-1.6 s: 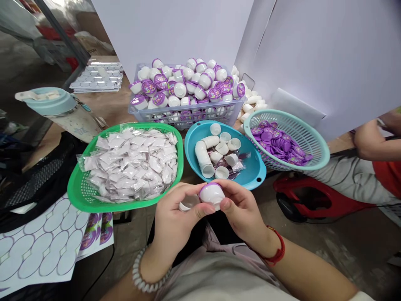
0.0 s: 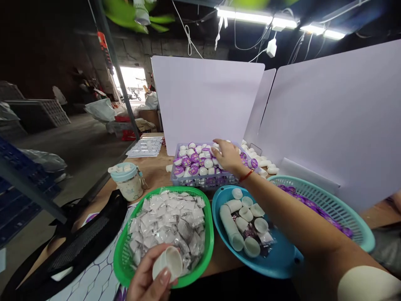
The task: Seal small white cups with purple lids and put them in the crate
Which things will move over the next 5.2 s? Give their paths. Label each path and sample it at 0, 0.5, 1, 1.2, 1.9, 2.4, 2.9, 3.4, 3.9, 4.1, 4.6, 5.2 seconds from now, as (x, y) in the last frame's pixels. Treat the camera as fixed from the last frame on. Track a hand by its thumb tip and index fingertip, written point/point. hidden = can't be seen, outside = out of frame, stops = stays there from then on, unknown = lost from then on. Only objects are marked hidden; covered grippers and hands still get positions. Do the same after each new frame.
small white cup: hidden (227, 272) (222, 268) (229, 276) (229, 294) (229, 299) (234, 275) (248, 263) (247, 267) (243, 268) (252, 280) (250, 268)
small clear packet: hidden hidden hidden hidden hidden hidden (254, 235) (250, 251) (247, 262) (245, 264) (256, 283) hidden
small white cup: hidden hidden hidden hidden hidden hidden (269, 244) (265, 277) hidden hidden hidden hidden
right hand: (214, 149)/(213, 142) outside/(224, 262) (271, 240)/(257, 225) (266, 238)/(254, 237) (260, 227)/(256, 230) (254, 233)/(245, 230) (260, 235)/(251, 234) (257, 261)/(254, 260) (284, 220)/(272, 208) (298, 203)/(291, 194) (292, 214)/(291, 212) (264, 297)/(269, 276)

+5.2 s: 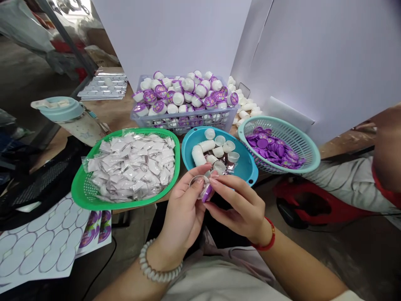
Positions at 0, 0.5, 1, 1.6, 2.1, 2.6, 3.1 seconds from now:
small white cup: (199, 186) (196, 187) (209, 180) (206, 188) (217, 89) (173, 65) (146, 121)
purple lid: (207, 192) (200, 184) (211, 171) (203, 177) (182, 159) (159, 138) (135, 118)
left hand: (210, 175)/(209, 166) (181, 171)/(204, 162) (206, 185)/(206, 163) (206, 191)/(199, 181) unknown
right hand: (207, 204)/(205, 188) (203, 195)/(198, 179) (213, 186)/(208, 169) (208, 202)/(202, 178) (214, 98)/(216, 85) (174, 62)/(172, 84) (148, 114)/(137, 108)

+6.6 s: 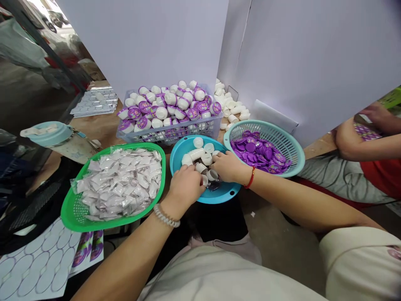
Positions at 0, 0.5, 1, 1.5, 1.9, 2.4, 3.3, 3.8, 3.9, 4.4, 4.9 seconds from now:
small white cup: hidden (190, 174) (187, 173) (184, 172) (182, 179) (190, 187) (174, 199) (181, 201) (179, 204) (166, 209) (169, 201)
small clear packet: hidden hidden hidden hidden hidden hidden (175, 201) (183, 201) (182, 203) (166, 208) hidden
left hand: (201, 184)/(200, 188) (194, 168)/(194, 172) (183, 165)/(184, 174) (189, 167)/(188, 168) (188, 181)/(183, 171) (194, 192)/(191, 179) (185, 201)/(185, 199) (180, 207)/(184, 208) (180, 207)/(183, 211) (170, 197)/(165, 196) (176, 191)/(176, 187)
right hand: (217, 172)/(214, 170) (214, 167)/(215, 166) (218, 168)/(216, 171) (207, 171)/(212, 173) (208, 169)/(212, 170) (211, 170)/(210, 167) (172, 198)/(155, 184) (194, 183)/(192, 147) (211, 157)/(214, 138) (251, 145)/(252, 147) (177, 197)/(181, 207)

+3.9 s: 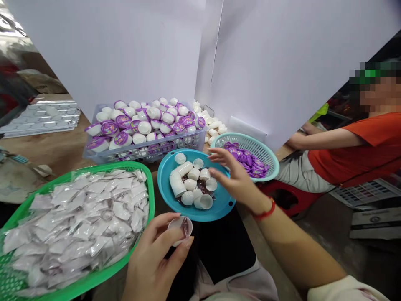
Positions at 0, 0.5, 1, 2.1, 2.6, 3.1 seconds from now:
small white cup: (180, 230) (166, 241) (171, 228) (184, 238) (185, 233) (186, 227)
small clear packet: (184, 227) (166, 240) hidden hidden hidden hidden
purple lid: hidden hidden (181, 224) (181, 230) (179, 238) (182, 217)
left hand: (183, 234)/(186, 238) (170, 223)/(163, 224) (179, 212)/(176, 208) (193, 231)/(179, 194) (197, 243)/(183, 199) (183, 235)/(185, 211)
right hand: (208, 169)/(207, 150) (235, 155)/(236, 156) (180, 221)/(186, 232) (173, 247)/(164, 230) (175, 277)/(167, 241) (185, 244)/(178, 220)

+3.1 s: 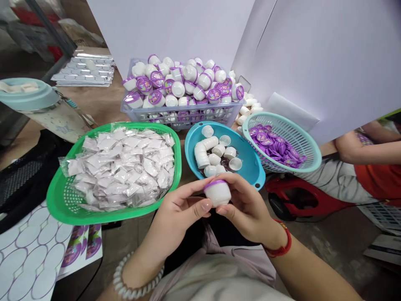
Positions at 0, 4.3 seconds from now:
left hand: (216, 200)/(217, 180) (218, 168)/(222, 170)
right hand: (217, 209)/(212, 185) (243, 162)/(237, 158)

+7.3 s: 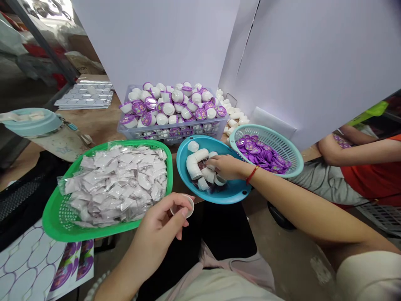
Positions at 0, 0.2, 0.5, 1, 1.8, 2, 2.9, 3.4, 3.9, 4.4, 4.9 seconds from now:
small white cup: (183, 207) (175, 215) (170, 219) (165, 223) (179, 209) (191, 198) (195, 199) (197, 199) (194, 196) (199, 196) (202, 207)
small clear packet: hidden hidden hidden hidden (212, 163) (216, 160) (200, 195) (200, 198) (195, 194) hidden hidden
purple lid: hidden hidden hidden hidden hidden hidden hidden hidden (247, 138) (205, 193) (204, 196)
left hand: (188, 206)/(190, 213) (183, 209)/(181, 201) (180, 211)/(180, 209) (175, 212)/(177, 212) (187, 203)/(190, 195) (199, 197)/(200, 188) (202, 192)/(204, 192) (203, 193)/(200, 185) (197, 192)/(203, 182) (205, 205)/(204, 174) (205, 205)/(202, 187)
right hand: (218, 171)/(208, 168) (222, 180)/(211, 186) (229, 173)/(216, 182) (199, 167)/(195, 164) (210, 168)/(211, 162) (210, 165)/(212, 162) (255, 146)/(249, 142) (248, 149)/(248, 147) (244, 149)/(241, 140) (210, 204)/(201, 189) (201, 227)/(197, 199)

